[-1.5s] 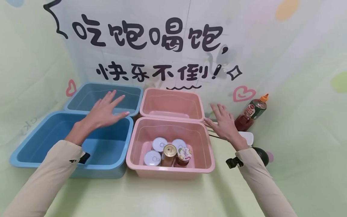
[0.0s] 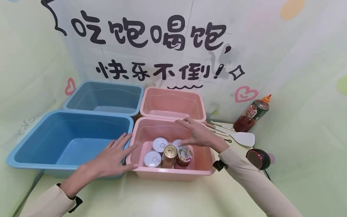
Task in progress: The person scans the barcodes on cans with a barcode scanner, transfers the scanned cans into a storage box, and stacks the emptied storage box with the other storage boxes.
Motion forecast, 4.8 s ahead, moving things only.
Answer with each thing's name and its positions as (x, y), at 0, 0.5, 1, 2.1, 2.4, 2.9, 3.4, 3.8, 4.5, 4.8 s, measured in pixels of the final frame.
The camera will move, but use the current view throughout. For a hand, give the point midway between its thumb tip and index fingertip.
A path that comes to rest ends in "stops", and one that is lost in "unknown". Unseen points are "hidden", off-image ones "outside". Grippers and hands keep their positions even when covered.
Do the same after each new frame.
glass jar with gold lid: (169, 157) (169, 157) (168, 156) (166, 157) (166, 155) (168, 145) (174, 135) (183, 131) (205, 127) (214, 129)
left hand: (138, 155) (140, 150) (140, 143) (138, 140) unknown
right hand: (178, 134) (168, 148) (167, 156) (166, 156) (166, 153) (168, 143) (176, 130) (188, 124) (211, 118) (220, 120)

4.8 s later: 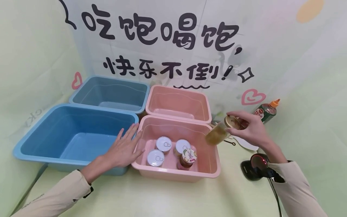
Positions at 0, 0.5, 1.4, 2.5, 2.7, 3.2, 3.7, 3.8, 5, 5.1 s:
glass jar with gold lid: (222, 131) (238, 139) (248, 150) (251, 149) (249, 144) (242, 128) (228, 111) (226, 110) (193, 108) (193, 108)
right hand: (229, 123) (247, 130) (259, 143) (261, 141) (260, 136) (251, 119) (233, 101) (230, 99) (192, 101) (191, 104)

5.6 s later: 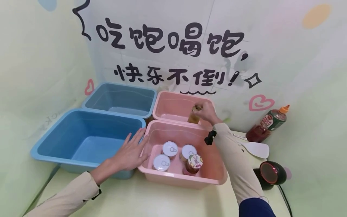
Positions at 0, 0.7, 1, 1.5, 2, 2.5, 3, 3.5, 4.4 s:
right hand: (194, 112) (189, 112) (188, 113) (190, 115) (190, 115) (193, 109) (191, 113) (191, 135) (191, 161)

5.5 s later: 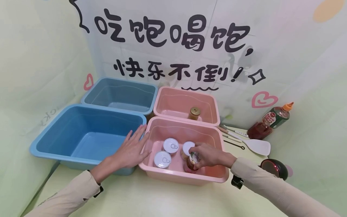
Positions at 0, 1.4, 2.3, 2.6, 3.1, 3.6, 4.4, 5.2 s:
glass jar with floral lid and pink label: (193, 161) (207, 146) (251, 138) (260, 146) (264, 158) (264, 161) stops
right hand: (192, 163) (210, 142) (261, 136) (272, 144) (276, 154) (274, 156) stops

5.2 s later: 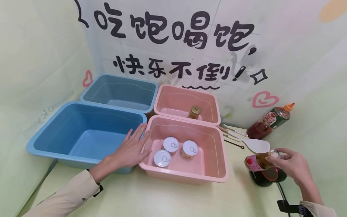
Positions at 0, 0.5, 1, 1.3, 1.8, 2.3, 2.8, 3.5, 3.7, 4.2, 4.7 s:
glass jar with floral lid and pink label: (263, 161) (263, 162) (264, 147) (259, 134) (231, 110) (207, 102) (191, 102) (179, 106) (177, 107) stops
right hand: (274, 154) (276, 156) (278, 143) (271, 126) (238, 103) (212, 95) (193, 94) (177, 100) (175, 102) (174, 105) (174, 107)

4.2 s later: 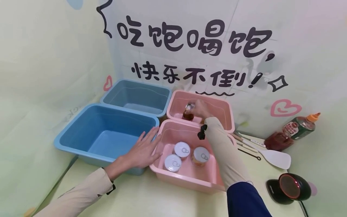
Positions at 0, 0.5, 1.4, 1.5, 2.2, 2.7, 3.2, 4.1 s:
right hand: (187, 110) (187, 112) (187, 114) (187, 114) (188, 107) (188, 105) (195, 132) (198, 156)

